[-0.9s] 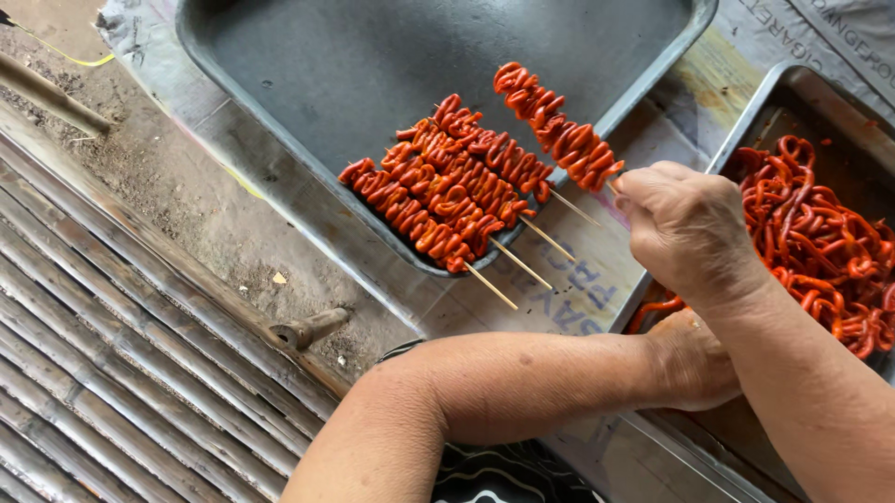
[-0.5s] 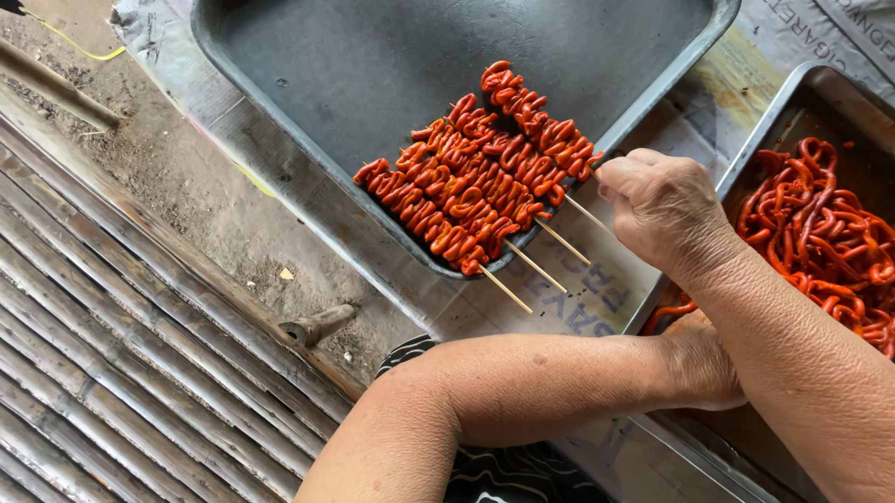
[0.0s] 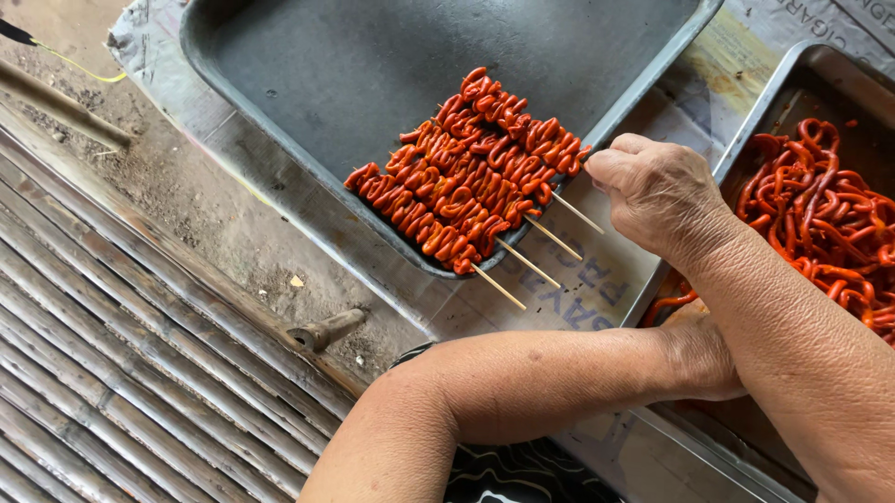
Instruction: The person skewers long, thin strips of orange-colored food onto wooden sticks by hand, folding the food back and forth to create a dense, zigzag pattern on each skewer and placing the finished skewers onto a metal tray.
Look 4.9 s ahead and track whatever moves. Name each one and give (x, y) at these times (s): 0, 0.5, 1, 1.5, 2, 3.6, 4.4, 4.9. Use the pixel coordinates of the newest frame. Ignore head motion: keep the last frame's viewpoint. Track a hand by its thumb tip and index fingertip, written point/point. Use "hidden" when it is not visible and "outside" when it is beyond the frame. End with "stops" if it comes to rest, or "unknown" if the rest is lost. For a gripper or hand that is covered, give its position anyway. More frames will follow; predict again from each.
left hand: (806, 370)/(808, 334) (766, 356)/(776, 348) (750, 368)/(776, 361) (747, 359)/(778, 364) (764, 365)/(807, 361) outside (834, 386)/(835, 361) unknown
right hand: (614, 178)/(596, 176) (727, 189)/(741, 173) outside outside outside outside outside outside

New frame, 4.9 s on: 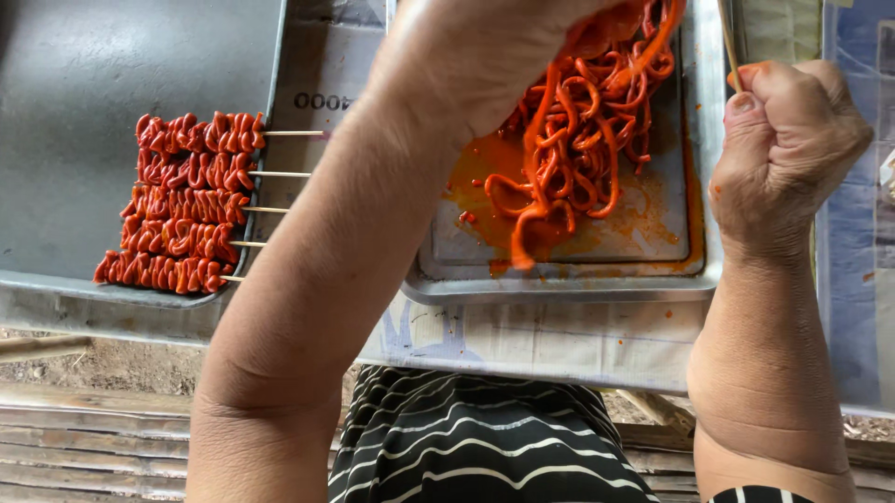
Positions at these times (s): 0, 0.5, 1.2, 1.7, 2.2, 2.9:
bare wooden skewer stick: (729, 42) (749, 44) (646, 51) (634, 62) (618, 84) (568, 109)
long orange food strip: hidden (521, 126) (533, 79) (525, 77) (528, 79) (502, 85)
right hand: (761, 104)/(740, 94) (749, 90)/(732, 84) (672, 114)/(657, 112) (668, 137)/(662, 125) (648, 134)/(643, 125) (604, 143)/(603, 143)

